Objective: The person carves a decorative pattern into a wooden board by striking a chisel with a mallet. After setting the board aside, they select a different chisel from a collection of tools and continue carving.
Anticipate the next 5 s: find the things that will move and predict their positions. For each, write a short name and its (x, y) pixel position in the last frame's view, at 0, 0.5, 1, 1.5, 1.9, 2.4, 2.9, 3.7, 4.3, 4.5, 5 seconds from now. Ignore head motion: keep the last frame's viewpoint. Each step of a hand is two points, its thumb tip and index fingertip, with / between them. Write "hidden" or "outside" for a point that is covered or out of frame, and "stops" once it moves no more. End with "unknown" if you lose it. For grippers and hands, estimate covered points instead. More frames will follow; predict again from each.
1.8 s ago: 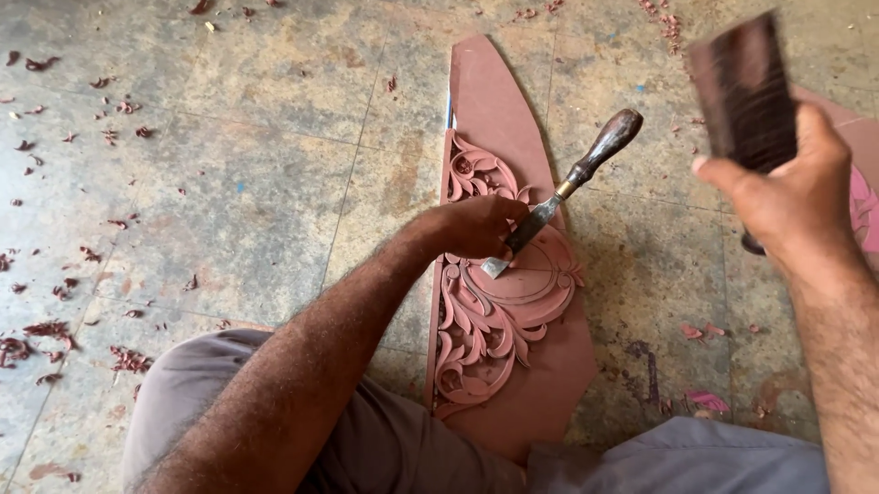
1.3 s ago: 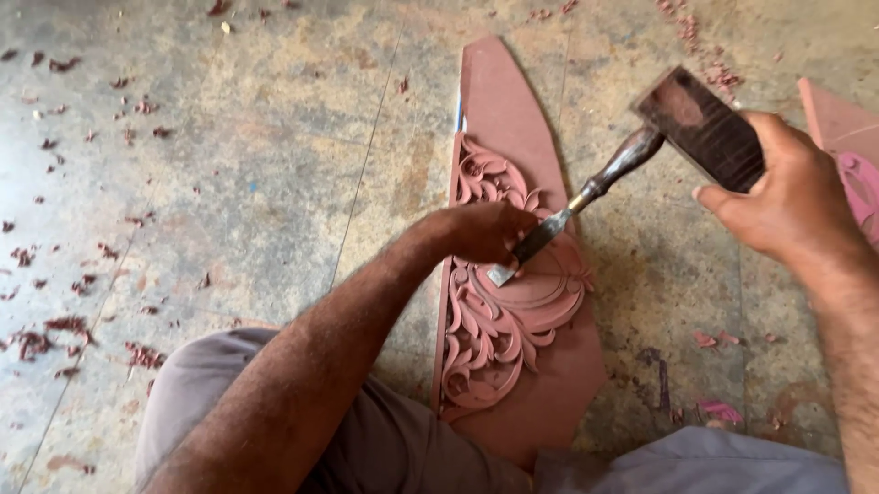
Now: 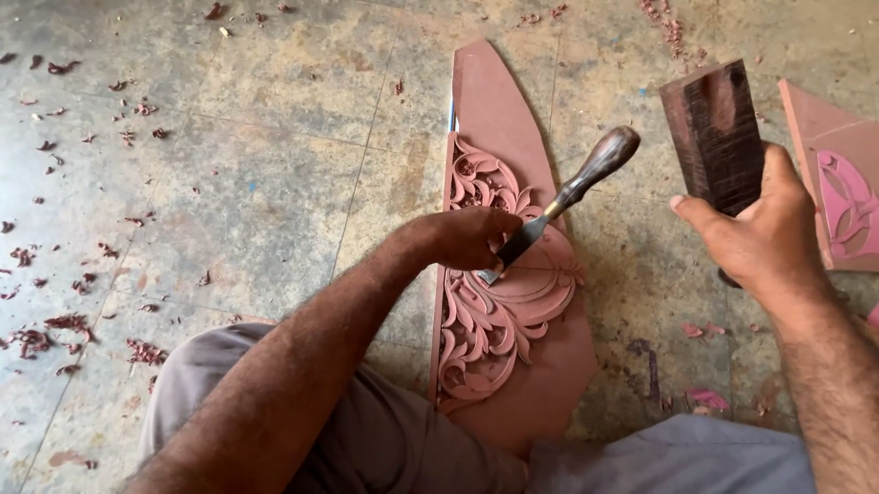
chisel with dark wooden handle: (555, 207) (538, 182) (539, 185) (537, 190) (538, 186) (533, 198) (532, 197) (493, 172) (519, 177) (527, 178) (526, 185)
dark wooden block mallet: (718, 154) (693, 145) (682, 112) (670, 126) (720, 94) (671, 128) (655, 130) (703, 146) (703, 112) (651, 92) (711, 69)
left hand: (501, 270)/(520, 254) (506, 259)/(508, 244) (501, 259)/(509, 242) (498, 259)/(509, 241) (498, 263)/(502, 247) (495, 264)/(501, 250) (491, 267)/(499, 256) (497, 259)/(494, 249) (504, 254)/(507, 234) (505, 257)/(518, 231) (506, 262)/(512, 243)
right hand: (682, 207)/(721, 164) (684, 198)/(712, 144) (670, 161)/(700, 86) (682, 152)/(717, 96) (679, 154)/(737, 90) (661, 171)/(693, 113) (665, 165)/(693, 114) (686, 204)/(728, 148) (679, 176)/(705, 120) (658, 135)/(708, 83) (669, 126)/(700, 58)

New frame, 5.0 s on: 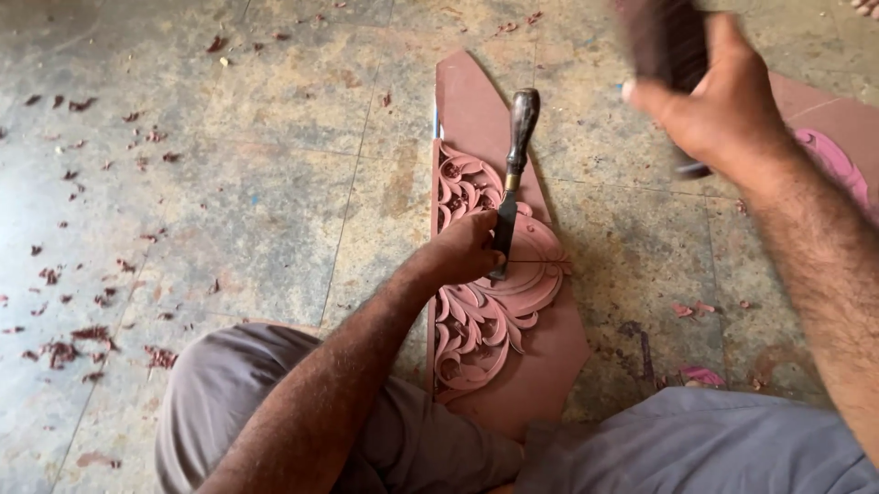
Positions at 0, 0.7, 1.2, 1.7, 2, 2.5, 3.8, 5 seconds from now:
chisel with dark wooden handle: (512, 182) (506, 188) (520, 185) (510, 195) (486, 180) (448, 174) (517, 181) (514, 187)
dark wooden block mallet: (673, 58) (614, 98) (674, 41) (620, 94) (686, 193) (714, 238) (637, 3) (596, 5)
left hand: (498, 258)/(503, 240) (500, 261)/(505, 241) (501, 263)/(500, 247) (495, 264)/(500, 251) (500, 272)/(506, 260) (478, 249)/(479, 227) (515, 254)/(519, 227) (517, 258)/(516, 244)
right hand: (639, 114)/(662, 49) (645, 123)/(652, 60) (625, 76)/outside (634, 150)/(631, 76) (679, 233)/(693, 190) (695, 265)/(718, 257) (612, 55)/outside (597, 71)/(605, 3)

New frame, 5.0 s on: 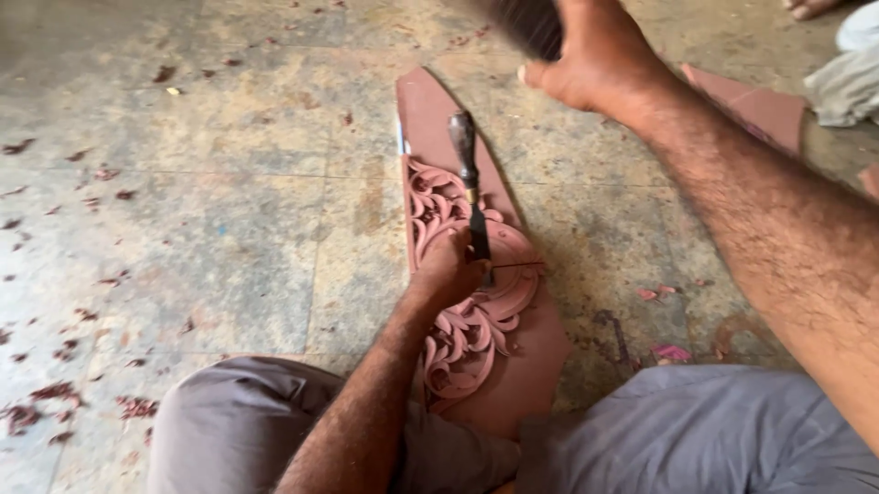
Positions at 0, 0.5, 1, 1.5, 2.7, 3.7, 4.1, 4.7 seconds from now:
chisel with dark wooden handle: (472, 196) (477, 198) (449, 182) (460, 191) (470, 196) (491, 200) (474, 190) (478, 236)
dark wooden block mallet: (532, 23) (526, 90) (663, 196) (602, 172) (514, 45) (567, 116) (656, 224) (649, 237)
left hand: (483, 265)/(480, 251) (487, 266)/(484, 246) (480, 257)/(480, 250) (493, 254)/(486, 243) (494, 262)/(488, 246) (496, 264)/(499, 242) (500, 264)/(501, 252) (482, 283)/(475, 281)
right hand: (539, 84)/(540, 21) (556, 128)/(539, 58) (648, 234)/(666, 194) (607, 217)/(621, 169) (538, 77)/(533, 26) (589, 163)/(588, 109) (639, 254)/(659, 234) (631, 263)/(666, 251)

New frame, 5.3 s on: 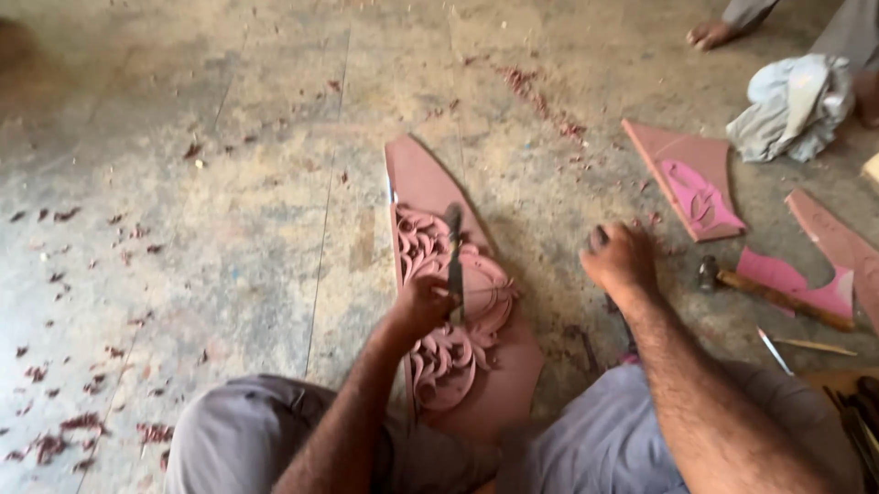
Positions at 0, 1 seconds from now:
chisel with dark wooden handle: (455, 261) (536, 306)
left hand: (456, 296)/(453, 292) (420, 311)/(401, 301)
right hand: (585, 252)/(604, 232) (520, 300)/(517, 306)

